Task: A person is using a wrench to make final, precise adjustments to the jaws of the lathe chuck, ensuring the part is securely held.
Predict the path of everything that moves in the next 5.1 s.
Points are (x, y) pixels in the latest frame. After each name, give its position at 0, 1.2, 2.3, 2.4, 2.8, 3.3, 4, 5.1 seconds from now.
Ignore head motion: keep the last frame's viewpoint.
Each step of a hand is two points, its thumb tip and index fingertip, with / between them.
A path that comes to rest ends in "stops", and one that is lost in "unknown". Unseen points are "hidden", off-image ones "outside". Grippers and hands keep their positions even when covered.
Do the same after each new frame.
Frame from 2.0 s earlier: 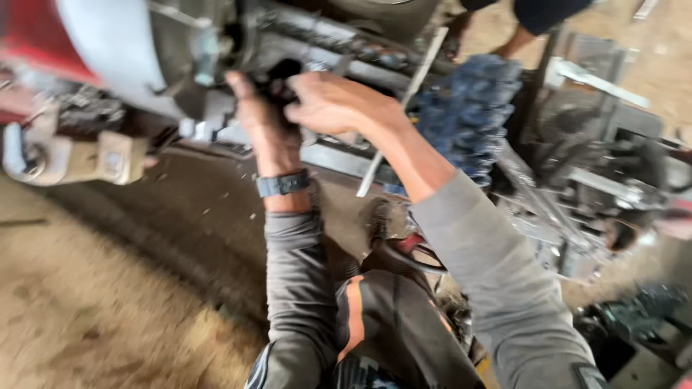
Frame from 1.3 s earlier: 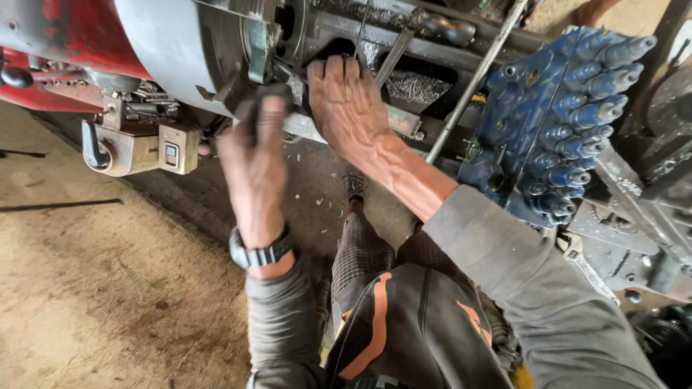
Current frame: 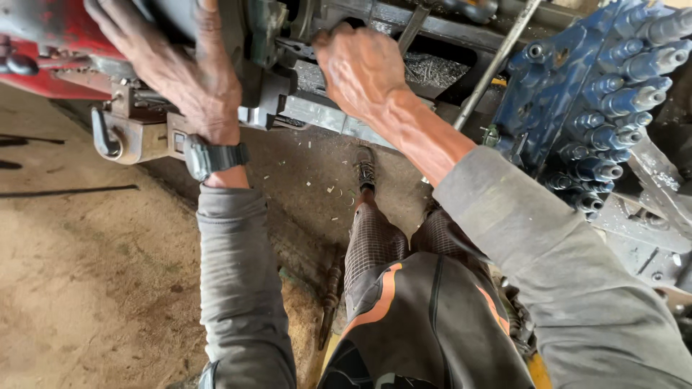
lathe chuck with clamped metal part: (189, 38) (192, 5) stops
long thin hex key: (373, 15) (373, 15) (371, 37) (373, 80) (298, 122) (293, 123) (360, 125) (358, 40)
left hand: (209, 10)/outside (319, 143)/(324, 131) (359, 81)/(360, 105) (340, 143)/(335, 141) (270, 190)/(267, 182) (279, 182)/(287, 182) (366, 154)/(376, 149) (353, 121)/(345, 97)
right hand: (347, 56)/(337, 51) (350, 188)/(367, 163) (387, 146)/(388, 140) (390, 115)/(379, 104) (309, 87)/(301, 97) (305, 70)/(298, 82) (289, 38)/(301, 66) (389, 153)/(386, 152)

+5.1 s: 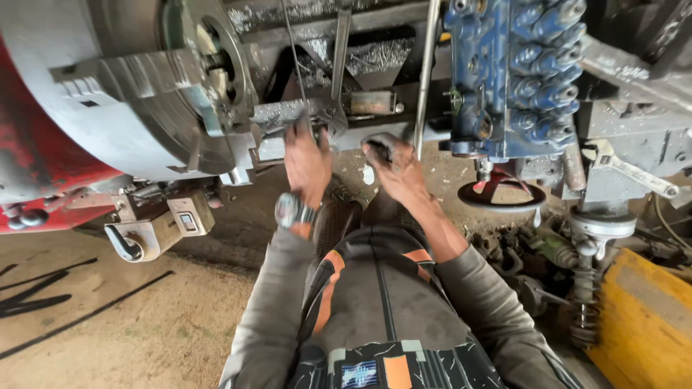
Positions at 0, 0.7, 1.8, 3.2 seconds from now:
lathe chuck with clamped metal part: (135, 89) (131, 64) (125, 70) (119, 57)
stubby steel punch tool: hidden (369, 4) (292, 104) (283, 91)
left hand: (325, 136)/(308, 119) (139, 64)/(69, 31) (132, 63)/(66, 30) (128, 59)/(59, 24)
right hand: (367, 151)/(365, 151) (350, 15)/outside (292, 109)/(300, 130) (284, 105)/(293, 121)

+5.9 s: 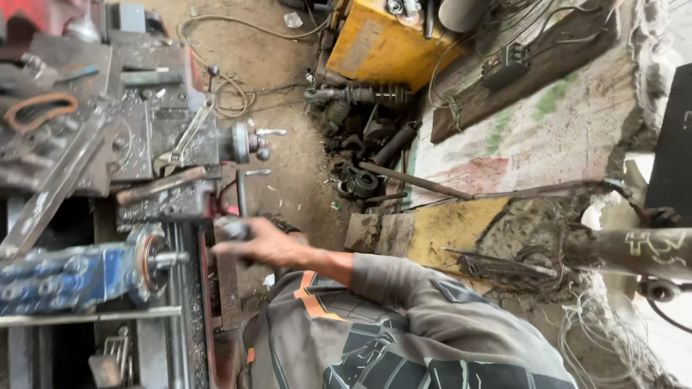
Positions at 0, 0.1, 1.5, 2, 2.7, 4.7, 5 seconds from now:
stubby steel punch tool: (235, 231) (284, 187) (286, 167) outside outside hidden hidden
thick round metal bar: (162, 185) (162, 185) (212, 246) outside outside outside outside
right hand: (213, 259)/(222, 252) (262, 201)/(275, 202) (297, 179)/(285, 172) outside outside outside outside

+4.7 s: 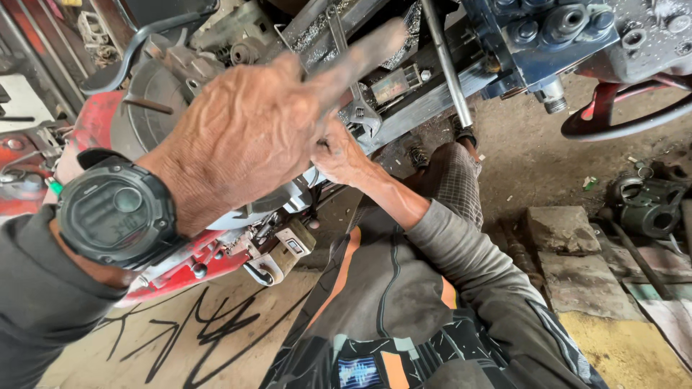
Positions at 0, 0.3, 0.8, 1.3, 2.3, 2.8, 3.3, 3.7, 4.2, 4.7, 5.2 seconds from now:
stubby steel punch tool: hidden hidden hidden (300, 137) (301, 131) (297, 137) (301, 152) (322, 96) (303, 119) (315, 135) (319, 146)
thick round metal bar: (346, 67) (351, 53) (335, 68) (293, 91) (295, 86) (291, 95) (309, 112) (207, 66) (205, 95) (317, 75) (348, 68)
left hand: (310, 116)/(375, 53) (332, 105)/(382, 27) (308, 126)/(364, 43) (270, 126)/(311, 59) (290, 116)/(319, 49) (271, 129)/(323, 63) (293, 147)/(327, 94) (190, 136)/(164, 76) (193, 145)/(180, 104) (312, 122)/(343, 57) (322, 113)/(375, 48)
right hand: (295, 149)/(299, 148) (301, 147)/(319, 153) (306, 154)/(296, 160) (279, 155)/(285, 147) (281, 158)/(286, 149) (283, 156)/(283, 155) (286, 159)/(286, 159) (317, 98)/(312, 102) (299, 131)/(303, 122) (292, 151)/(298, 128) (298, 156)/(310, 158)

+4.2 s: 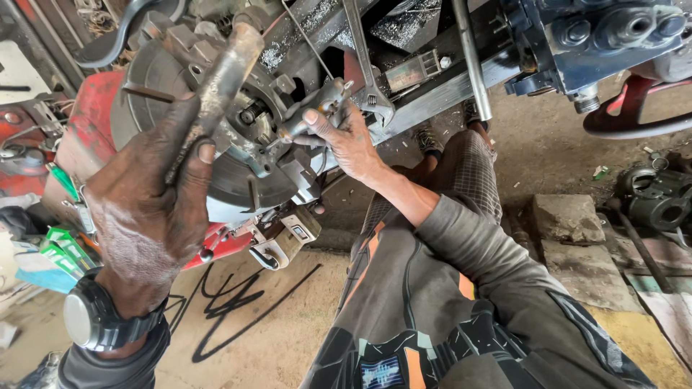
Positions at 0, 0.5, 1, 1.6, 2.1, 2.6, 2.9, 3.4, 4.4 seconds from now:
stubby steel punch tool: (316, 110) (328, 128) (332, 138) (319, 114) (321, 118) (316, 123) (323, 124) (318, 137) (302, 98)
thick round metal bar: (216, 97) (340, 78) (374, 70) (341, 64) (371, 21) (357, 86) (389, 37) (348, 96) (344, 113)
left hand: (204, 153)/(189, 108) (332, 129)/(370, 60) (343, 118)/(407, 50) (321, 104)/(354, 57) (354, 76)/(402, 5) (339, 114)/(390, 55) (344, 101)/(400, 32) (320, 137)/(366, 70) (305, 145)/(385, 82)
right hand: (312, 124)/(316, 112) (304, 145)/(311, 119) (310, 148)/(322, 151) (300, 136)/(303, 116) (295, 133)/(296, 107) (300, 132)/(306, 129) (298, 139)/(306, 137) (294, 137)/(298, 131) (299, 135)/(303, 136)

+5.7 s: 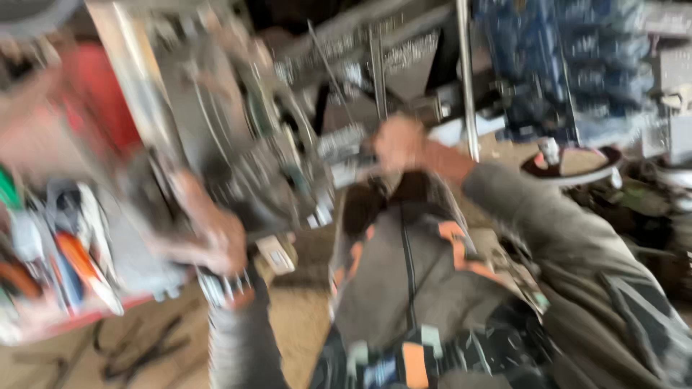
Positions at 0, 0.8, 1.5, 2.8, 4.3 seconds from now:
lathe chuck with clamped metal part: (232, 135) (241, 145) (254, 140) (254, 150) (331, 218)
stubby steel punch tool: hidden (356, 164) (343, 198) (373, 140) (374, 153)
thick round metal bar: (138, 81) (170, 116) (200, 127) (220, 106) (476, 118)
left hand: (178, 193)/(158, 172) (192, 189)/(150, 174) (210, 176)/(182, 160) (222, 183)/(194, 164) (467, 140)/(479, 112)
right hand: (357, 180)/(396, 168) (355, 182)/(375, 158) (345, 215)/(359, 197) (373, 150)/(376, 119) (358, 167)/(354, 153)

